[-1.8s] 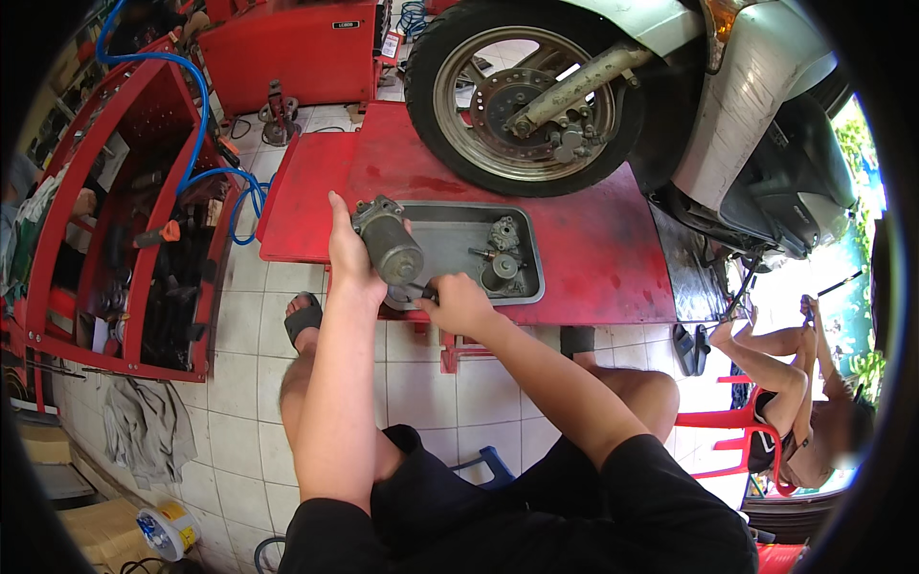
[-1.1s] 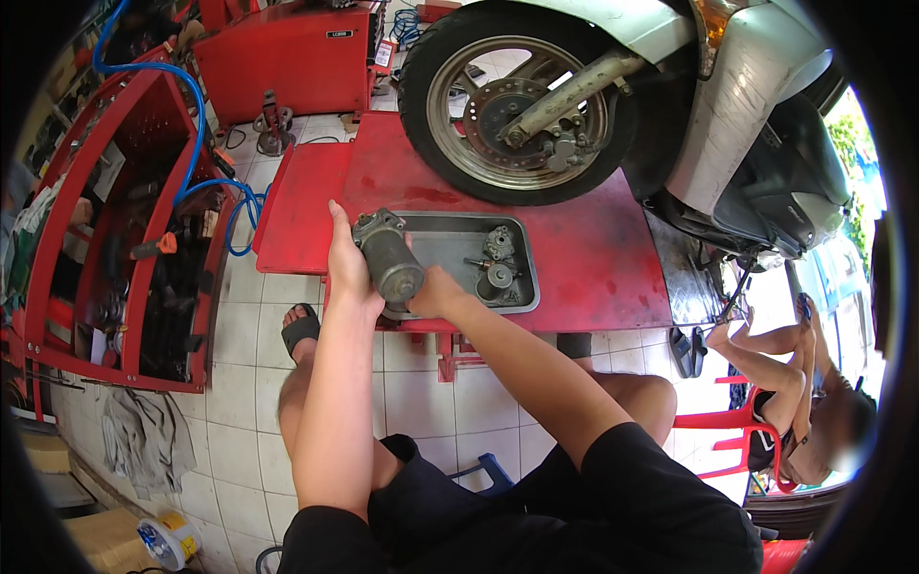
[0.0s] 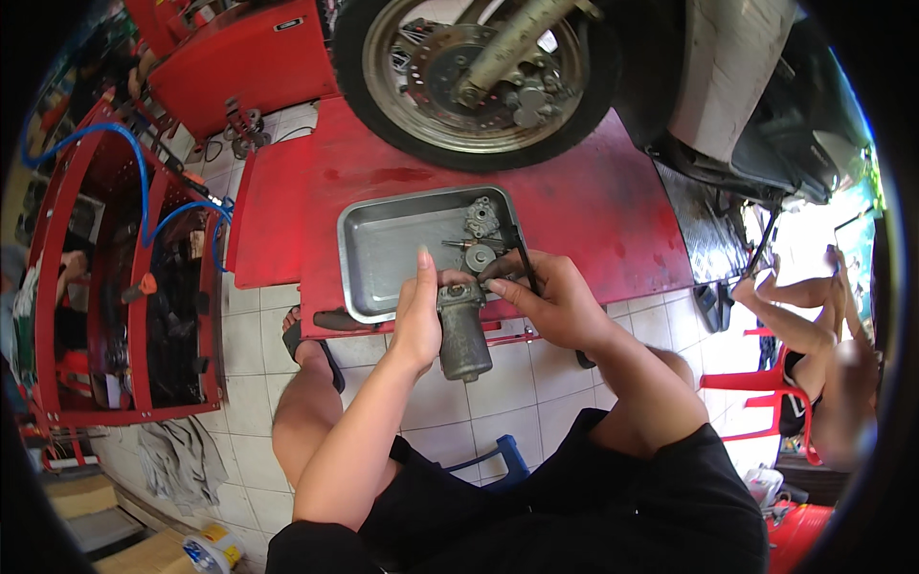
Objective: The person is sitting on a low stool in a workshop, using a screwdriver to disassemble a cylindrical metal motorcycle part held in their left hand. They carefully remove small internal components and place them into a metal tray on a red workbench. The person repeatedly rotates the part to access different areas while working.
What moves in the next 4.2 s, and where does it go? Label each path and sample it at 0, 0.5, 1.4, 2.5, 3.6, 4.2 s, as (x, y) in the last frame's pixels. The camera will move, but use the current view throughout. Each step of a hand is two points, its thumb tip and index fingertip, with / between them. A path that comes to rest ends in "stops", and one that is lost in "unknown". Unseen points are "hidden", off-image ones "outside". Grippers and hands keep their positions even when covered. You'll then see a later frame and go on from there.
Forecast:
cylindrical metal starter motor: (462, 330) (472, 337) (348, 283) (334, 283) (471, 338) (477, 357)
long black screwdriver: (526, 263) (538, 268) (482, 254) (441, 193) (611, 311) (572, 309)
left hand: (413, 247)/(476, 287) (428, 260)/(483, 293) (269, 237)/(343, 236) (250, 241)/(323, 235) (428, 260)/(485, 295) (446, 278)/(491, 320)
right hand: (493, 288)/(492, 279) (502, 306)/(495, 290) (460, 265)/(459, 255) (430, 219)/(435, 210) (567, 378)/(575, 353) (521, 345)/(524, 327)

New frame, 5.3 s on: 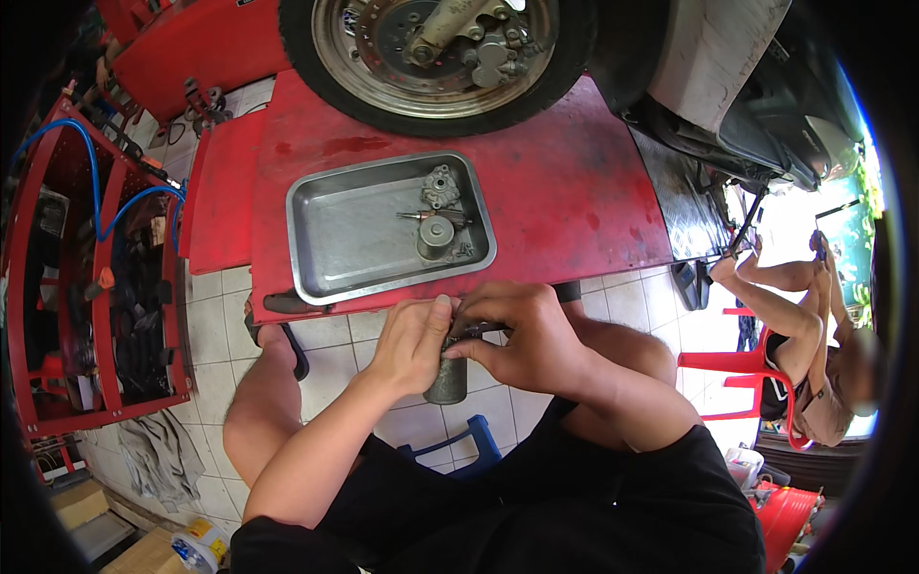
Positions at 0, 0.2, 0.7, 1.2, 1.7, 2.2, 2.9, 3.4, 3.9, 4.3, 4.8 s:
cylindrical metal starter motor: (448, 367) (447, 370) (443, 375) (441, 348) (437, 314) (435, 316) (445, 324) stops
long black screwdriver: (481, 329) (484, 333) (488, 330) (459, 279) (447, 269) (470, 286) (508, 315) (506, 329) (495, 330) (497, 336) (480, 326)
left hand: (444, 296)/(465, 316) (440, 298)/(465, 319) (416, 300)/(471, 317) (420, 275)/(462, 301) (417, 267)/(447, 271) (397, 270)/(430, 266) (404, 275)/(434, 271) (403, 277)/(432, 272) (407, 280)/(436, 276) (409, 283)/(442, 277) (407, 279)/(434, 278)
right hand: (462, 351)/(460, 322) (454, 353)/(457, 322) (444, 352)/(453, 326) (445, 315)/(460, 297) (446, 294)/(454, 267) (447, 306)/(464, 274) (460, 316)/(469, 296) (455, 323)/(471, 298) (453, 323)/(464, 298) (454, 320)/(466, 300) (458, 312)/(471, 291)

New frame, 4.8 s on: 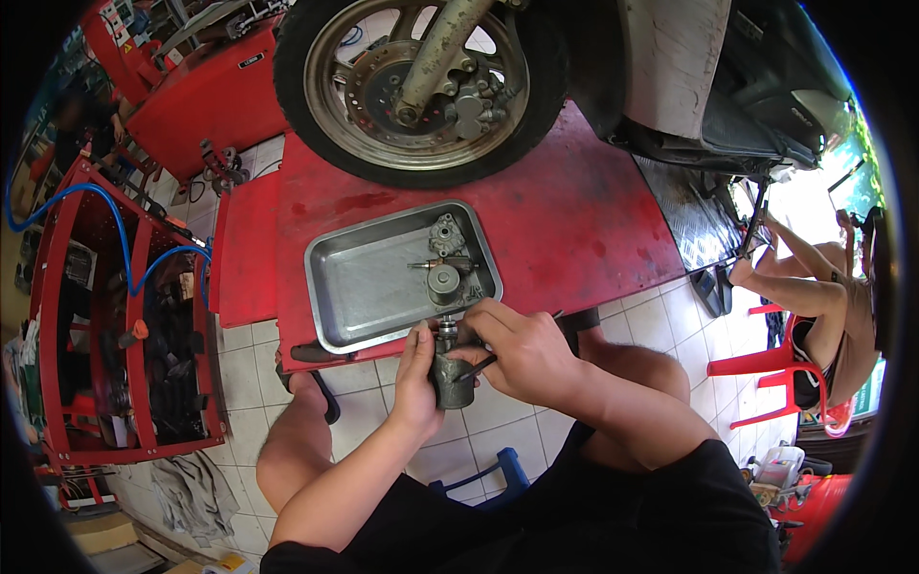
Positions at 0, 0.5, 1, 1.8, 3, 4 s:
cylindrical metal starter motor: (454, 367) (453, 364) (447, 364) (435, 359) (447, 365) (452, 368)
long black screwdriver: (485, 364) (488, 355) (509, 319) (579, 298) (553, 360) (547, 309)
right hand: (464, 353)/(473, 333) (461, 355)/(477, 333) (486, 332)/(491, 296) (580, 302)/(572, 295) (519, 355)/(526, 341) (554, 305)/(546, 260)

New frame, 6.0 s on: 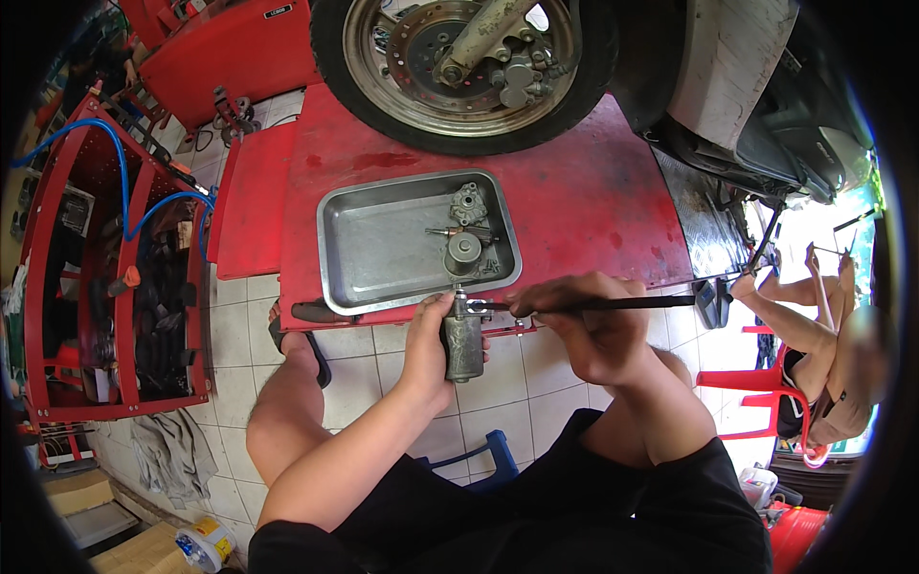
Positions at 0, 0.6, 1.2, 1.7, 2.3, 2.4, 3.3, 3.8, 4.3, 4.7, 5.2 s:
cylindrical metal starter motor: (462, 339) (463, 335) (466, 339) (456, 322) (425, 307) (426, 310) stops
long black screwdriver: (589, 304) (585, 322) (600, 341) (635, 299) (459, 282) (445, 282) (448, 286) (467, 274) (467, 277) (465, 273) (487, 251)
left hand: (447, 293)/(454, 301) (447, 291)/(454, 294) (447, 292)/(451, 292) (426, 279)/(463, 284) (384, 267)/(428, 260) (383, 267)/(426, 258) (375, 270)/(438, 262) (380, 274)/(420, 259) stops
right hand: (547, 307)/(539, 300) (527, 322)/(518, 315) (513, 329)/(509, 327) (533, 345)/(526, 326) (485, 345)/(486, 347) (480, 344)/(482, 341) (482, 347)/(481, 334) (489, 332)/(479, 331) (488, 326)/(474, 330) (488, 323)/(465, 338) (491, 317)/(474, 331)

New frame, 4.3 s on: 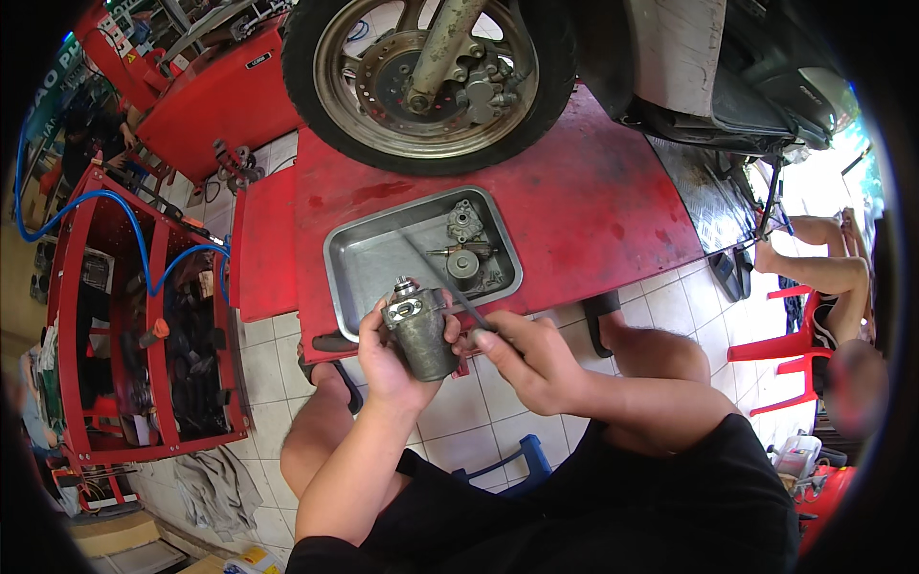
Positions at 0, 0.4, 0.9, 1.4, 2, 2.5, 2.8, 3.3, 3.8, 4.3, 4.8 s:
cylindrical metal starter motor: (421, 333) (422, 333) (424, 334) (431, 334) (450, 343) (450, 346) (449, 345) (442, 347) (467, 365) (465, 364) (436, 352)
long black screwdriver: (458, 294) (455, 291) (473, 267) (474, 264) (466, 286) (454, 315) (460, 291) (531, 268) (601, 255) (579, 251) (477, 201)
left hand: (377, 300)/(415, 284) (380, 301)/(418, 283) (381, 302)/(418, 283) (403, 312)/(419, 278) (460, 358)/(438, 289) (457, 360)/(439, 293) (456, 359)/(439, 295) (435, 356)/(435, 289) (459, 380)/(476, 321) (465, 379)/(466, 321) (417, 352)/(433, 305)
right hand: (482, 338)/(473, 343) (482, 335)/(465, 351) (485, 329)/(473, 343) (501, 317)/(512, 315) (513, 316)/(516, 300) (501, 322)/(502, 307) (503, 316)/(500, 302) (527, 282)/(519, 272) (580, 289)/(553, 307) (526, 331)/(517, 328) (509, 322)/(496, 281)

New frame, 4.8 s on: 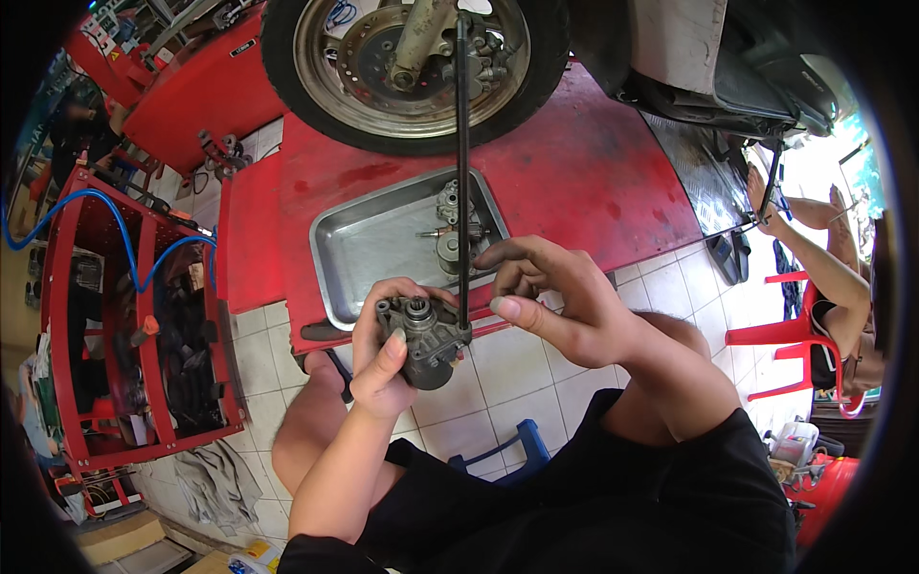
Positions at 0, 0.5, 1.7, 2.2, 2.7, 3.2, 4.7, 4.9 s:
cylindrical metal starter motor: (424, 342) (443, 345) (446, 354) (455, 355) (465, 357) stops
long black screwdriver: (464, 179) (549, 193) (540, 202) (551, 212) (566, 228) (562, 226) (541, 214) (532, 215)
left hand: (403, 344)/(420, 291) (438, 358)/(440, 302) (439, 361)/(449, 316) (449, 360)/(459, 318) (458, 360)/(469, 319) (456, 358)/(468, 319) (444, 350)/(461, 311) (448, 351)/(464, 312)
right hand: (500, 309)/(486, 265) (501, 322)/(500, 311) (504, 331)/(511, 306) (518, 307)/(498, 272) (519, 306)/(507, 276) (520, 313)/(500, 275) (520, 311)/(507, 277) (511, 309)/(506, 278)

